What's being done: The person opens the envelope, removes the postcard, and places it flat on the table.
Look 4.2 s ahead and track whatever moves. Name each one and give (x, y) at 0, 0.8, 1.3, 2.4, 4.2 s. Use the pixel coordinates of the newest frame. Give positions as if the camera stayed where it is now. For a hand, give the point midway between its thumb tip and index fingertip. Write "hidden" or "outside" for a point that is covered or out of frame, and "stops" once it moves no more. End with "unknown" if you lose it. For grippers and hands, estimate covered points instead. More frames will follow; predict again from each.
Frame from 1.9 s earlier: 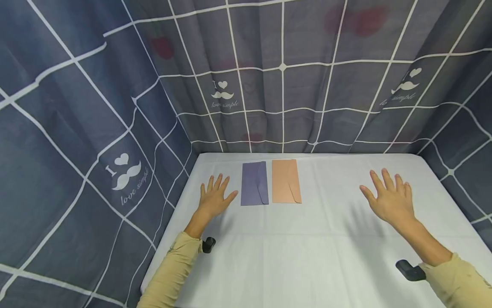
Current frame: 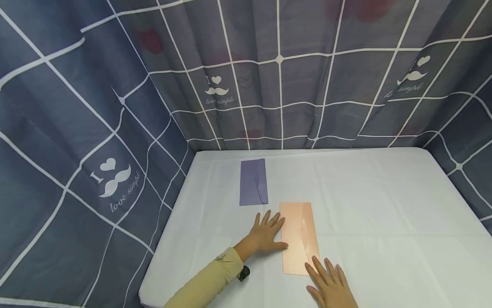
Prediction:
cream postcard with gold characters: hidden hidden hidden (313, 220) (404, 220)
right hand: (305, 279) (304, 257) (313, 256) (307, 232) (381, 222)

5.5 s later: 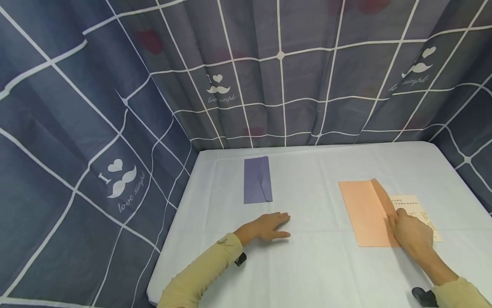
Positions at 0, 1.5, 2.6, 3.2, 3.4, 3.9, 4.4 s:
purple envelope: (258, 180) (296, 230) (299, 229) (299, 229) (299, 229) hidden hidden
left hand: (286, 225) (289, 254) unknown
right hand: (396, 221) (327, 232) (322, 230) (310, 227) (306, 225) (303, 229) unknown

